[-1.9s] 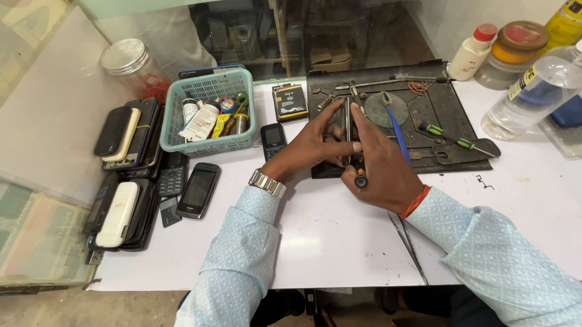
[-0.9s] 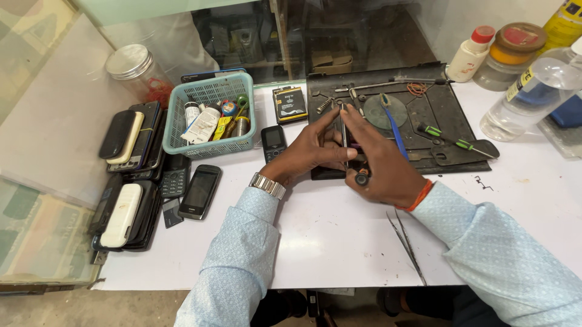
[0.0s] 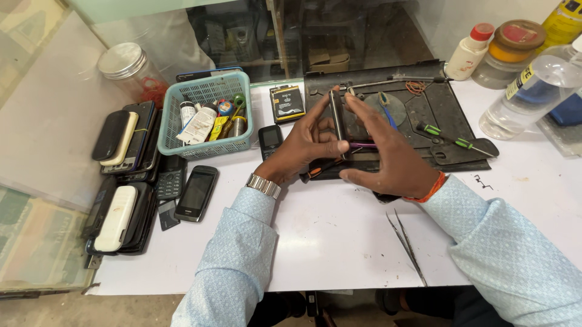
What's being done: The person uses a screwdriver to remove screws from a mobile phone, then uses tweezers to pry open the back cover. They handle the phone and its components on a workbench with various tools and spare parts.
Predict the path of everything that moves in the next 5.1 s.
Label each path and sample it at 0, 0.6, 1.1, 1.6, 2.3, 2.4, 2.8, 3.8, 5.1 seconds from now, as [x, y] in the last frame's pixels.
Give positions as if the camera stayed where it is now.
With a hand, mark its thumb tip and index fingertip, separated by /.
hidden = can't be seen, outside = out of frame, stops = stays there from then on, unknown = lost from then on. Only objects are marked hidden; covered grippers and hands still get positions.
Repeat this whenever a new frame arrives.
black keypad phone with silver trim: [338, 123] [352, 127] [356, 126] [354, 128] [364, 139] [366, 137] [375, 134] [382, 114] [360, 113]
left hand: [347, 148]/[334, 90] [346, 133]/[362, 115] [349, 138]/[364, 115] [352, 145]/[363, 109] [361, 155]/[371, 134] [363, 153]/[371, 132] [369, 150]/[380, 125] [366, 135]/[358, 107] [356, 125]/[341, 92]
right hand: [343, 176]/[351, 98] [341, 171]/[361, 90] [341, 173]/[378, 83] [337, 175]/[381, 87] [336, 172]/[373, 91] [339, 163]/[377, 86] [346, 150]/[384, 83] [392, 108]/[393, 101] [387, 121]/[367, 108]

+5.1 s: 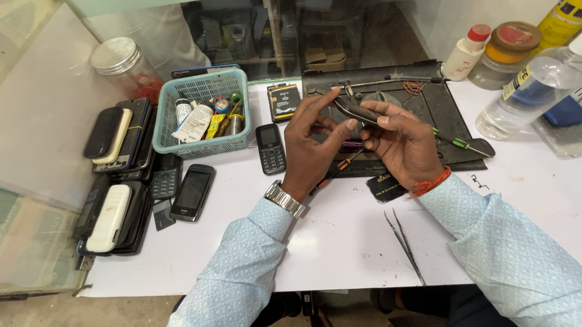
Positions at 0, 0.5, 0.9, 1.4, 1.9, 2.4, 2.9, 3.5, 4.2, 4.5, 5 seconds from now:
black keypad phone with silver trim: [358, 113] [354, 111] [358, 116] [360, 118] [362, 120] [373, 117] [380, 115] [377, 124] [369, 127] [371, 126] [376, 133]
left hand: [354, 125]/[339, 91] [351, 124]/[338, 90] [361, 133]/[351, 93] [362, 140]/[358, 97] [357, 138]/[358, 97] [356, 133]/[358, 97] [357, 134]/[360, 97] [358, 132]/[359, 99] [351, 131]/[356, 106] [353, 132]/[358, 106] [359, 134]/[364, 118]
right hand: [385, 120]/[364, 107] [375, 119]/[358, 111] [373, 124]/[356, 112] [370, 132]/[355, 110] [368, 135]/[357, 108] [363, 137]/[364, 104] [364, 143]/[368, 103] [360, 146]/[369, 108] [350, 147]/[367, 121] [358, 144]/[365, 129] [391, 118]/[367, 133]

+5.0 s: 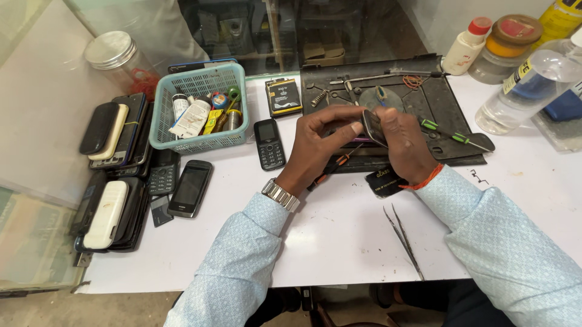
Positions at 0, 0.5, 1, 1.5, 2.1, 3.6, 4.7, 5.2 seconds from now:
black keypad phone with silver trim: [375, 128] [369, 137] [365, 139] [362, 138] [358, 143] [343, 167] [338, 171] [344, 167]
left hand: [358, 129]/[363, 114] [355, 137]/[364, 123] [345, 136]/[361, 123] [341, 132]/[353, 125] [339, 134]/[349, 130] [339, 160]/[336, 145] [328, 170]/[330, 154] [355, 145]/[347, 142]
right hand: [390, 113]/[366, 128] [371, 122]/[373, 143] [345, 164]/[363, 136] [341, 157]/[354, 125] [339, 157]/[350, 126] [347, 161]/[336, 150] [335, 159]/[338, 160] [356, 144]/[342, 142]

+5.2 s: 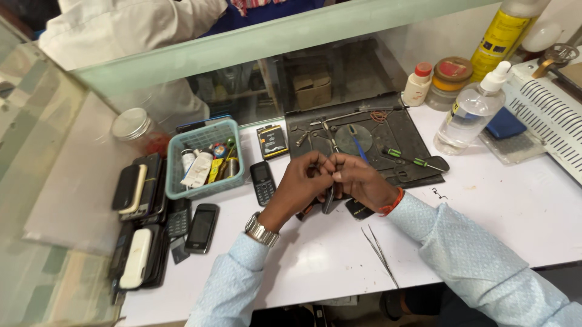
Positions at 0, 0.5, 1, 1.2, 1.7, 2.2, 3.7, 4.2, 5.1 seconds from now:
left hand: [337, 176]/[330, 173] [324, 187]/[320, 183] [334, 194]/[317, 177] [342, 205]/[320, 177] [346, 206]/[323, 176] [345, 205]/[326, 176] [347, 206]/[333, 178] [343, 206]/[330, 179] [346, 205]/[330, 170]
right hand: [337, 175]/[327, 173] [324, 214]/[322, 180] [330, 197]/[317, 176] [333, 193]/[318, 177] [334, 186]/[317, 178] [337, 185]/[320, 181] [337, 179]/[316, 180] [335, 184]/[315, 183] [337, 176]/[316, 179]

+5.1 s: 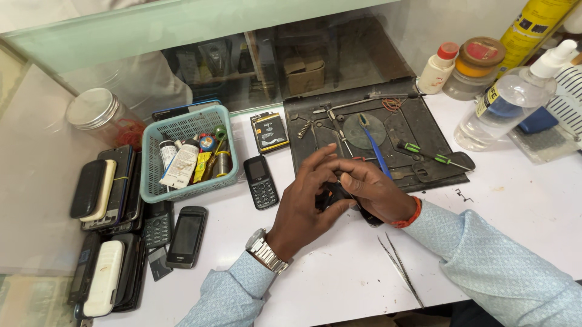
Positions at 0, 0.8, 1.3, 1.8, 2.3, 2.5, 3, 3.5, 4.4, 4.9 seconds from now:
black keypad phone with silver trim: [334, 192] [337, 184] [341, 174] [338, 176] [334, 180] [333, 181] [347, 192] [347, 192] [340, 188] [331, 188]
left hand: [355, 206]/[338, 167] [352, 202]/[328, 173] [352, 199]/[331, 159] [332, 186]/[326, 163] [327, 185]/[314, 147] [323, 190]/[319, 139] [326, 189]/[342, 161] [326, 190]/[341, 159] [327, 170]/[329, 147] [332, 172]/[321, 153]
right hand: [345, 174]/[319, 175] [352, 177]/[320, 176] [346, 198]/[334, 158] [340, 201]/[332, 159] [336, 207]/[326, 165] [334, 210]/[323, 169] [337, 213]/[324, 183] [336, 209]/[323, 183] [331, 194]/[328, 162] [339, 191]/[325, 162]

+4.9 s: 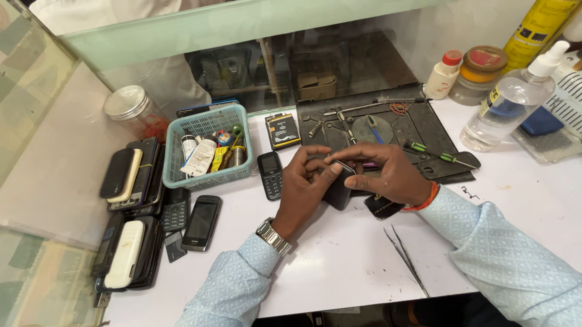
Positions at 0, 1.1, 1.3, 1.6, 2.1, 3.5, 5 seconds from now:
black keypad phone with silver trim: [339, 185] [334, 176] [335, 177] [334, 176] [336, 184] [312, 153] [307, 150]
orange and black screwdriver: [362, 228] [362, 228] [362, 228] [362, 228] [362, 228] [368, 230] [346, 196]
left hand: [340, 169]/[331, 153] [361, 200]/[337, 166] [358, 202]/[334, 167] [357, 204]/[332, 158] [354, 212]/[342, 160] [308, 159]/[323, 140] [304, 156]/[316, 138]
right hand: [347, 186]/[334, 160] [358, 171]/[344, 161] [359, 170]/[341, 162] [360, 171]/[339, 172] [360, 182]/[332, 174] [374, 250]/[360, 244] [379, 140]/[385, 131]

